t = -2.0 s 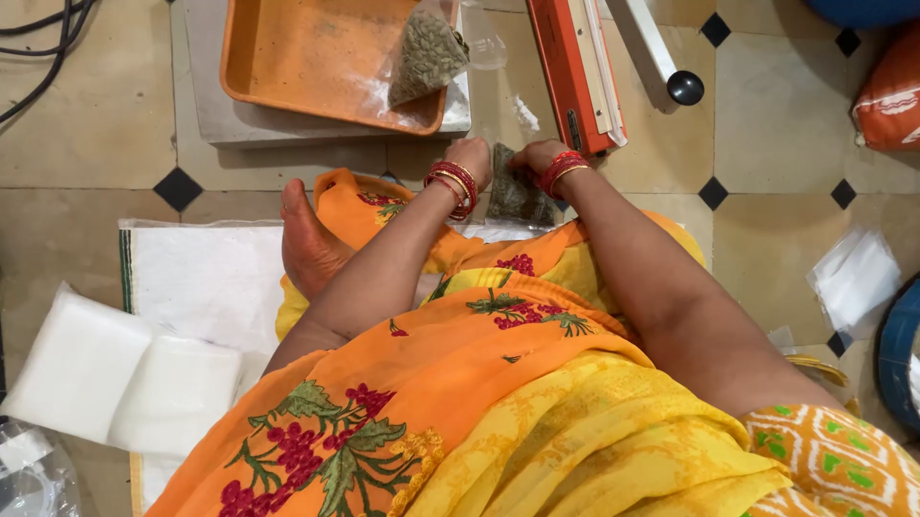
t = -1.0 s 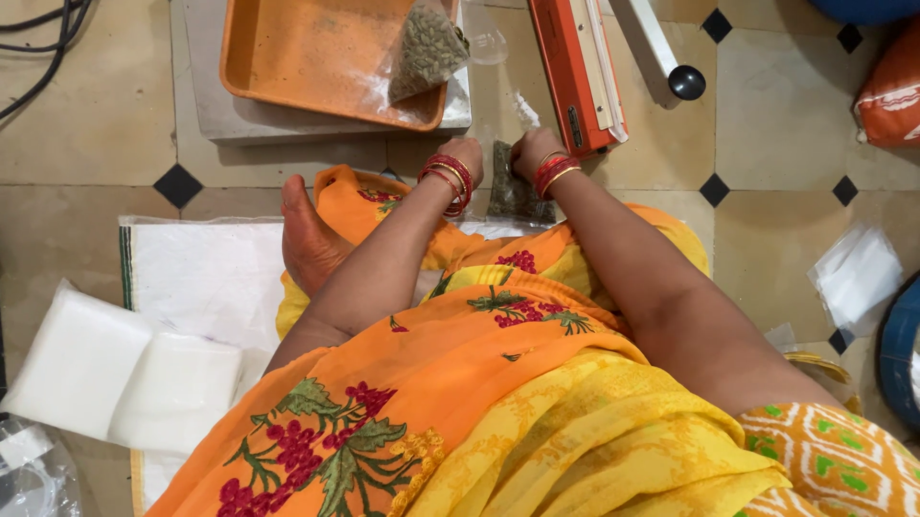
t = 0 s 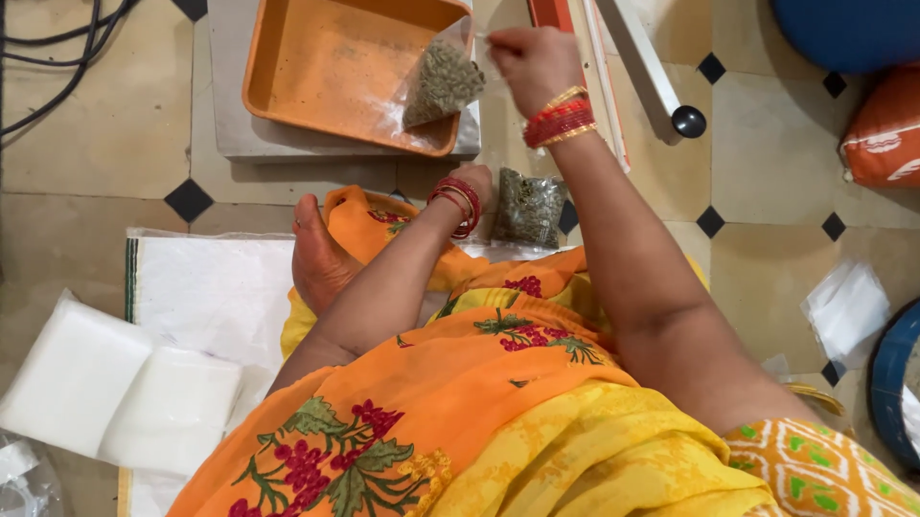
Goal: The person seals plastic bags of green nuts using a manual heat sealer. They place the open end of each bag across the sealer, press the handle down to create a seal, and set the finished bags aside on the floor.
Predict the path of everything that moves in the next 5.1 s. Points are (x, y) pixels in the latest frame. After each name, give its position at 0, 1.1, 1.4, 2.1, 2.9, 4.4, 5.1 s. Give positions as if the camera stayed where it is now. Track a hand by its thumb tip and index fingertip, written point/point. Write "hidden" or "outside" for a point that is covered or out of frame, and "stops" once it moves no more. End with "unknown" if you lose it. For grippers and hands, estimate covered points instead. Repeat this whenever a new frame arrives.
clear bag of green nuts: (443, 82) (443, 82) (443, 82) (443, 82) (430, 63) (523, 121) (520, 128)
left hand: (478, 190)/(479, 187) (486, 203)/(487, 200) (511, 231)/(496, 226) (481, 183)/(485, 164) (409, 47)/(405, 46) (503, 75)/(495, 87) (502, 73)/(500, 85)
right hand: (493, 47)/(495, 33) (501, 125)/(506, 118) (535, 59)/(537, 44) (529, 166)/(526, 159) (519, 153)/(512, 147) (589, 126)/(575, 99) (562, 129)/(569, 128)

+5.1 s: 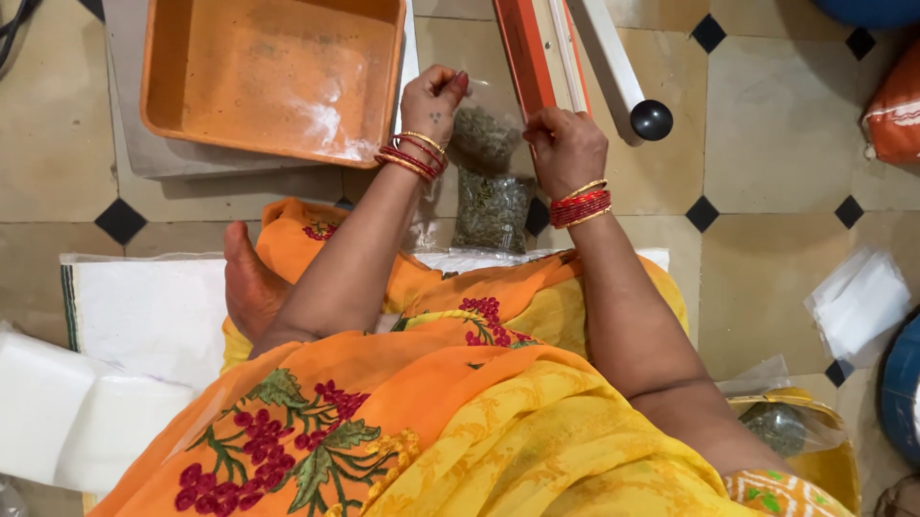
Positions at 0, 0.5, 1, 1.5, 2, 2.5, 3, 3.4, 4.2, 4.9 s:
clear bag of green nuts: (486, 131) (489, 127) (489, 130) (506, 115) (504, 112) (508, 104) (521, 91) (523, 88) (520, 103) (510, 93)
orange heat sealer with lever handle: (561, 60) (561, 60) (561, 60) (561, 60) (561, 60) (536, 56) (543, 48) (544, 43) (546, 52) (546, 54)
left hand: (464, 74)/(465, 85) (464, 72)/(466, 86) (464, 81)/(468, 83) (497, 135)/(489, 130) (493, 125)/(487, 112) (500, 117)/(495, 106) (496, 107)/(499, 100) (495, 105)/(504, 96) (487, 92)/(502, 106) (489, 105)/(467, 110)
right hand: (528, 128)/(535, 127) (534, 122)/(538, 126) (521, 122)/(527, 123) (563, 95)/(559, 101) (672, 65)/(659, 74) (599, 85)/(606, 79) (609, 74)/(610, 89) (612, 74)/(604, 100) (615, 97)/(623, 73) (508, 116)/(504, 116)

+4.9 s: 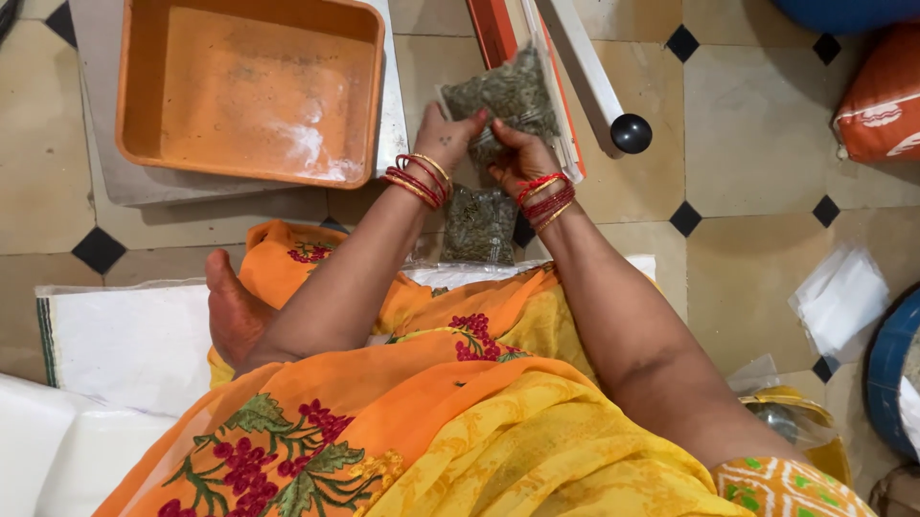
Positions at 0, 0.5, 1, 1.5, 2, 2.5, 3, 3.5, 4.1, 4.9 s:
clear bag of green nuts: (502, 101) (492, 97) (486, 165) hidden hidden hidden hidden hidden hidden hidden
clear bag of green nuts: hidden hidden hidden hidden (780, 458) (718, 437) (743, 437) (727, 432) (717, 235) (363, 146)
left hand: (482, 112)/(459, 118) (483, 135)/(470, 109) (405, 124)/(392, 106) (289, 311)/(257, 292) (270, 279)/(289, 249) (338, 257)/(291, 253) (319, 258)/(286, 251) (345, 251)/(319, 257) (366, 266)/(337, 280) (361, 260)/(332, 275)
right hand: (500, 123)/(495, 123) (487, 146)/(483, 114) (490, 155)/(483, 147) (476, 36)/outside (634, 308)/(666, 266) (724, 396)/(725, 388) (690, 398)/(691, 382) (732, 384)/(737, 385) (770, 189)/(779, 182) (463, 72)/(472, 57)

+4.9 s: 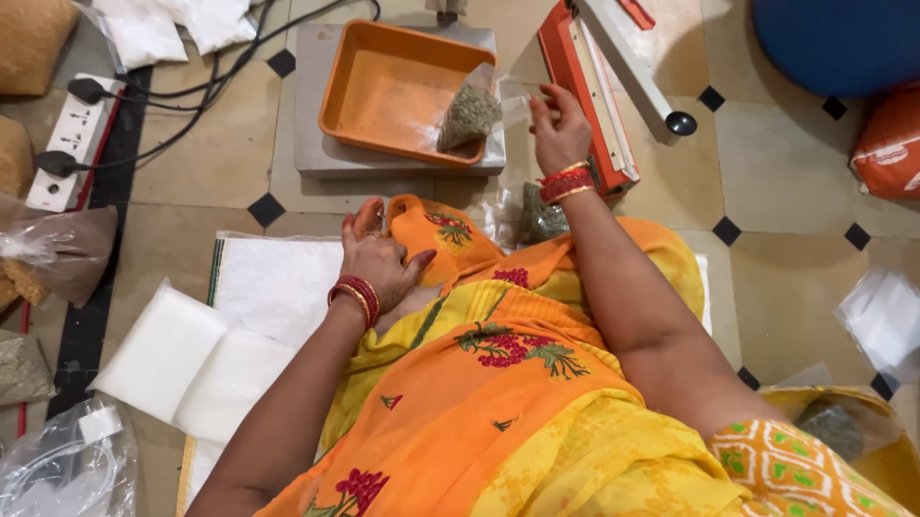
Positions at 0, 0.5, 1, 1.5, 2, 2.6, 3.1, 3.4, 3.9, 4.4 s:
clear bag of darker green nuts: (543, 214) (543, 214) (543, 214) (524, 239) (524, 237) (530, 236) (533, 240) stops
left hand: (430, 254)/(398, 268) (436, 251)/(402, 259) (427, 260)/(399, 261) (431, 259)/(402, 265) (431, 258)/(404, 262) (525, 266)/(523, 266) (507, 294)/(536, 278) (511, 293)/(539, 271) (503, 298)/(530, 267) (520, 292)/(516, 286)
right hand: (534, 97)/(543, 87) (569, 145)/(566, 145) (575, 220)/(585, 222) (533, 220)/(519, 227) (524, 230)/(528, 221) (529, 217)/(528, 215) (531, 225)/(531, 223) (535, 224)/(530, 223) (536, 220)/(533, 211) (544, 202)/(543, 198)

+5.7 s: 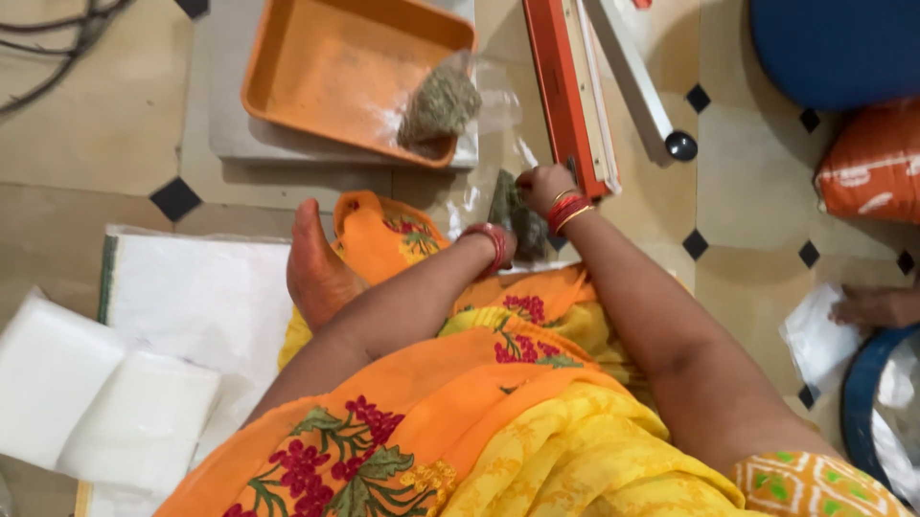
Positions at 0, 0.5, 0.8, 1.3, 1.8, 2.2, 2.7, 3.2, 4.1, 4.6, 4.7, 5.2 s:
left hand: (501, 266)/(496, 254) (506, 266)/(494, 252) (507, 267)/(499, 253) (508, 271)/(498, 259) (520, 273)/(507, 259) (518, 275)/(506, 261) (521, 273)/(510, 258) (522, 270)/(512, 255) (514, 271)/(505, 259) stops
right hand: (522, 191)/(517, 183) (510, 187)/(513, 185) (513, 195)/(515, 194) (513, 201)/(514, 193) (511, 200)/(510, 197) (520, 196)/(516, 188) (546, 164)/(541, 160) (478, 93)/(477, 70) (525, 199)/(527, 192) (512, 200)/(519, 196) (509, 204)/(518, 199) (509, 204)/(512, 203)

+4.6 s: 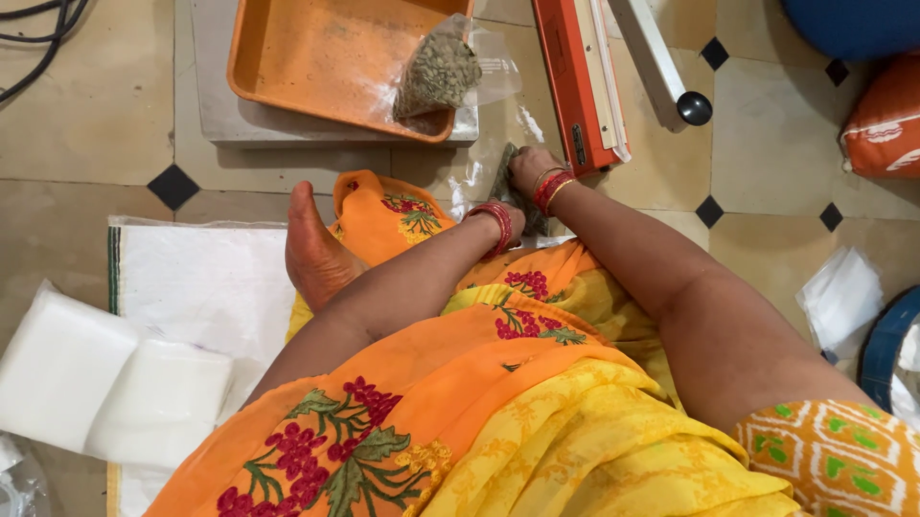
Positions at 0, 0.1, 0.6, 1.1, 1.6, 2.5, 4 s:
right hand: (514, 175)/(521, 171) (510, 180)/(520, 174) (511, 180)/(515, 178) (518, 179)/(516, 174) (572, 75)/(564, 73) (525, 163)/(520, 161) (554, 114)/(553, 109)

